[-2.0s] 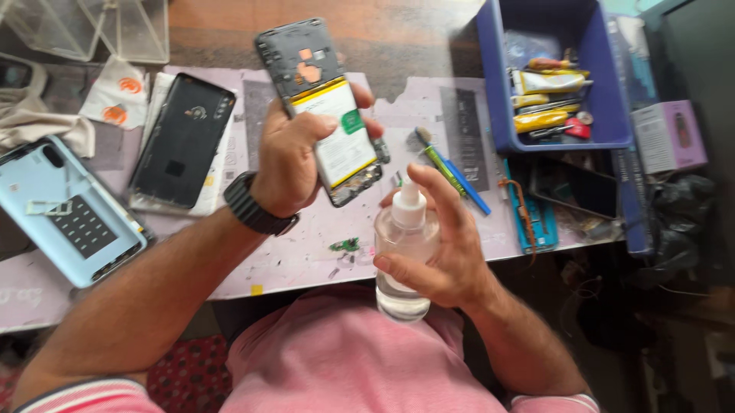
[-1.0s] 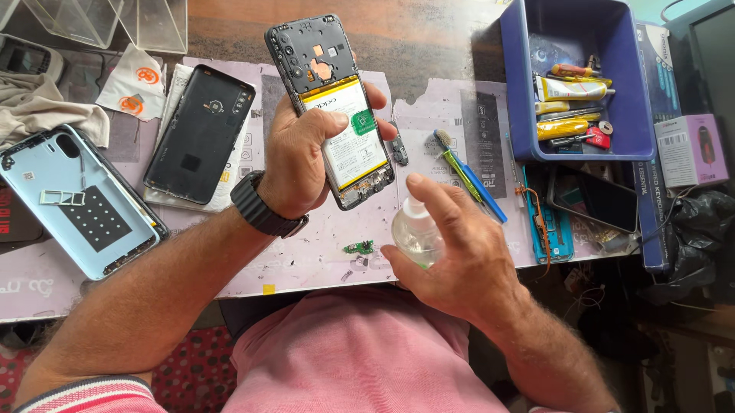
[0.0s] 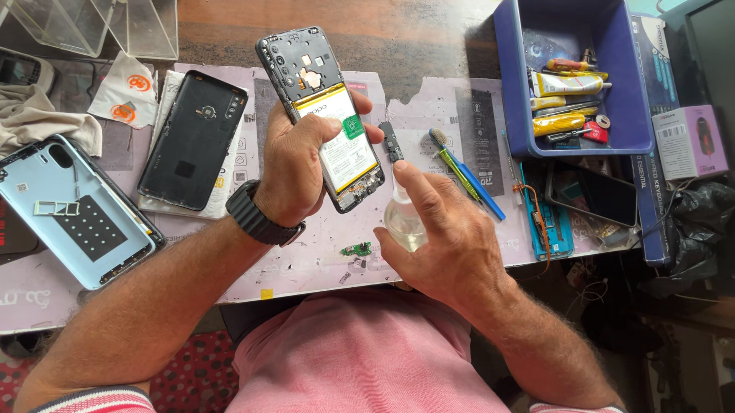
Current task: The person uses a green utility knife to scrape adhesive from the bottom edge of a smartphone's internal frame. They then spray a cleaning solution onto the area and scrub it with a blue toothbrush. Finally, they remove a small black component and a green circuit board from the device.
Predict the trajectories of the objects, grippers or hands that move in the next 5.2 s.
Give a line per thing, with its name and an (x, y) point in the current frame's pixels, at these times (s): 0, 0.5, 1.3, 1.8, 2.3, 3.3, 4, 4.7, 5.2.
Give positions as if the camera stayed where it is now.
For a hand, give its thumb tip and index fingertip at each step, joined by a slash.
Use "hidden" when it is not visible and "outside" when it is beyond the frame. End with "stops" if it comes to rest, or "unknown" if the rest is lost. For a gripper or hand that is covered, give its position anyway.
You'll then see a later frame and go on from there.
opened smartphone with exposed battery: (322, 119) (321, 123) (328, 121) (324, 131) (311, 126) (311, 125) (319, 116) (311, 93) (302, 87)
clear spray bottle: (405, 220) (436, 212) (479, 65) (472, 68) (472, 68) (472, 68) (472, 68) (458, 245) (424, 239)
blue toothbrush: (470, 177) (470, 177) (470, 177) (452, 171) (395, 204) (373, 210) (474, 182) hidden hidden
left hand: (329, 124)/(358, 95) (332, 127)/(357, 102) (334, 126)/(353, 88) (318, 125)/(347, 94) (311, 123)/(330, 81) (312, 132)/(327, 75) (322, 123)/(337, 71) (311, 87)/(332, 39) (303, 91)/(339, 55)
right hand: (383, 235)/(402, 163) (403, 212)/(451, 140) (481, 75)/(518, 54) (465, 192)/(472, 187) (416, 244)/(412, 216) (400, 251)/(387, 223) (472, 207)/(482, 190) (531, 247)/(491, 102) (447, 235)/(432, 115)

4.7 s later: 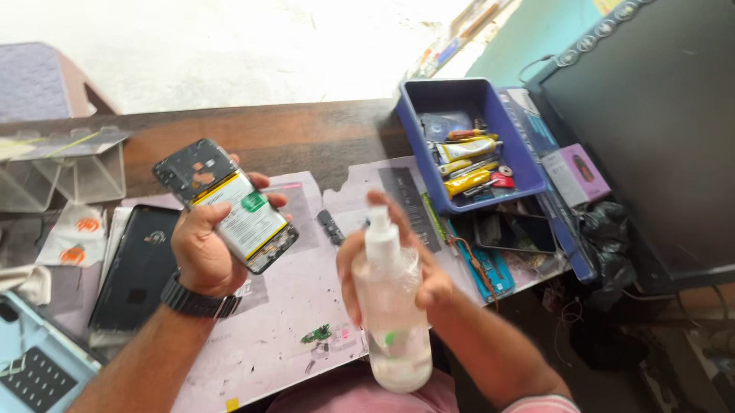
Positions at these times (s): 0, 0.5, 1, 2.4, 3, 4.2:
opened smartphone with exposed battery: (227, 206) (213, 207) (205, 203) (195, 194) (205, 194) (208, 197)
clear spray bottle: (392, 307) (359, 309) (411, 252) (369, 293) (313, 264) (322, 255)
left hand: (225, 203)/(239, 159) (213, 211)/(243, 174) (205, 212)/(225, 170) (191, 199)/(205, 144) (208, 198)/(229, 161) (212, 200)/(231, 165)
right hand: (425, 305)/(370, 190) (357, 310)/(328, 207) (362, 286)/(386, 196) (396, 287)/(341, 176) (298, 291)/(279, 222) (309, 278)/(301, 211)

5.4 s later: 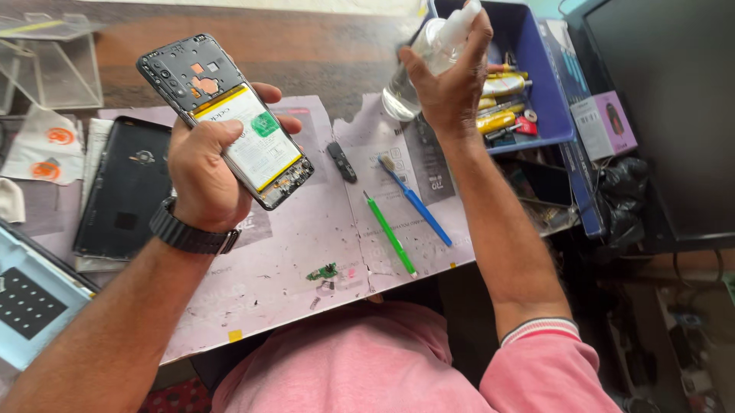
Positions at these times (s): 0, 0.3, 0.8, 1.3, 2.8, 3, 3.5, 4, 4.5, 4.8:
opened smartphone with exposed battery: (227, 122) (220, 126) (230, 142) stops
clear spray bottle: (427, 60) (395, 67) stops
blue toothbrush: (416, 202) (416, 202) (381, 199) (304, 213) (315, 203) (307, 205) (308, 206) (291, 220) (295, 217) (307, 210)
left hand: (229, 127)/(250, 81) (216, 121)/(236, 80) (215, 132)/(244, 91) (212, 135)/(240, 98) (248, 156)/(256, 112) (248, 153)/(256, 114) (244, 150)/(256, 114) stops
right hand: (399, 55)/(475, 5) (415, 136)/(425, 132) (391, 216)/(397, 198) (337, 231)/(321, 206) (341, 229)/(325, 206) (344, 234)/(323, 209) (337, 232)/(319, 208) (328, 237)/(309, 213) (327, 243)/(305, 220) (336, 237)/(317, 213)

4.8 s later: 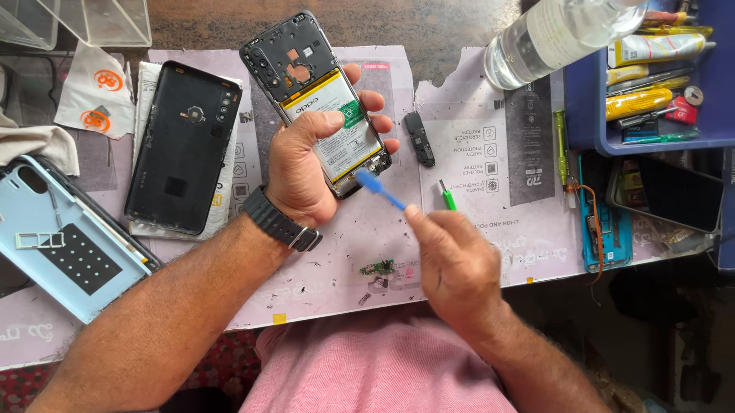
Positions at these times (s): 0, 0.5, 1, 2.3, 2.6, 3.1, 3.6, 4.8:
blue toothbrush: (395, 201) (397, 203) (402, 217) (393, 208) (432, 212) (413, 207) (393, 206) (383, 217)
left hand: (335, 119)/(355, 72) (337, 121)/(356, 73) (337, 119)/(356, 73) (335, 118)/(355, 72) (328, 109)/(355, 71) stops
right hand: (420, 232)/(407, 207) (424, 228)/(414, 203) (430, 240)/(419, 216) (420, 240)/(409, 211) (448, 243)/(446, 218) (436, 238)/(430, 211) (422, 235)/(408, 206) (404, 247)/(393, 221)

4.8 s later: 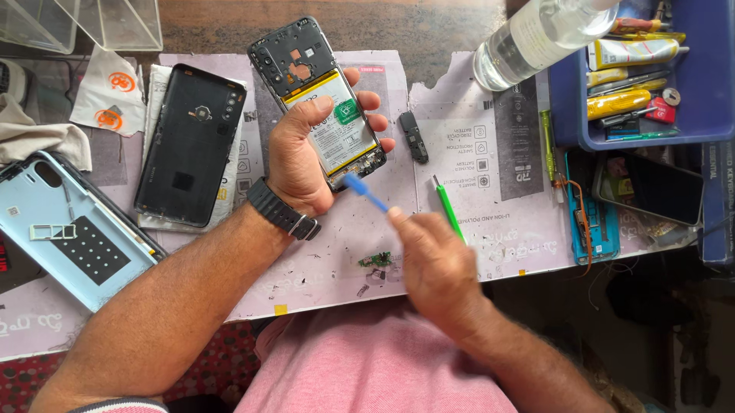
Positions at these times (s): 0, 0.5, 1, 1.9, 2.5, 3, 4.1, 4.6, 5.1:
opened smartphone with exposed battery: (318, 104) (320, 107) (322, 106) (321, 101) (322, 112) (320, 102) (310, 153) (306, 166) (320, 169)
blue toothbrush: (380, 205) (409, 200) (403, 194) (401, 194) (444, 183) (430, 179) (436, 213) (426, 221) (422, 220)
left hand: (323, 102)/(351, 75) (306, 89)/(352, 76) (305, 88)/(353, 74) (328, 102)/(353, 67) (298, 87)/(338, 80) (305, 86)/(346, 74) (287, 120)/(316, 116) (273, 130)/(309, 127) (291, 136)/(336, 134)
right hand: (401, 235)/(389, 208) (429, 227)/(427, 203) (427, 224)/(423, 199) (433, 221)/(421, 197) (453, 216)/(455, 187) (439, 214)/(441, 185) (452, 247)/(451, 220) (442, 254)/(439, 224) (450, 242)/(452, 218)

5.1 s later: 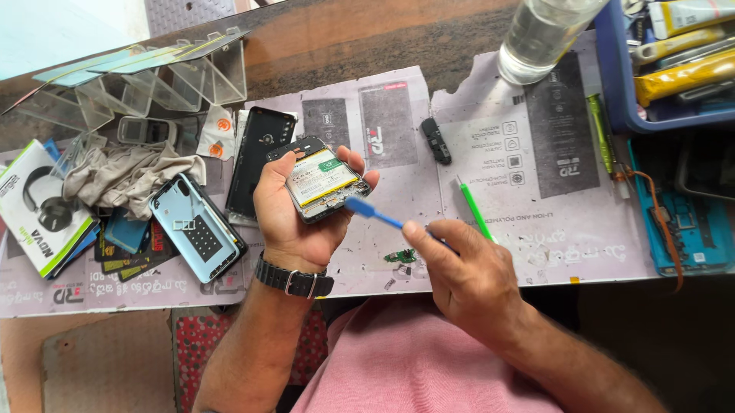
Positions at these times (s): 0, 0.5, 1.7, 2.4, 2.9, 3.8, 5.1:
opened smartphone with exposed battery: (318, 179) (321, 172) (304, 118) (297, 119) (292, 122) stops
blue toothbrush: (393, 223) (389, 218) (380, 201) (369, 201) (358, 199) (356, 205) (367, 205)
left hand: (290, 153)/(331, 149) (292, 147)/(328, 143) (293, 114)/(338, 92) (271, 109)/(329, 90) (257, 118)/(322, 90) stops
right hand: (431, 246)/(416, 220) (425, 241)/(410, 218) (400, 229)/(386, 201) (402, 229)/(381, 199) (385, 229)/(366, 202) (378, 233)/(359, 207) (393, 232)/(374, 206)

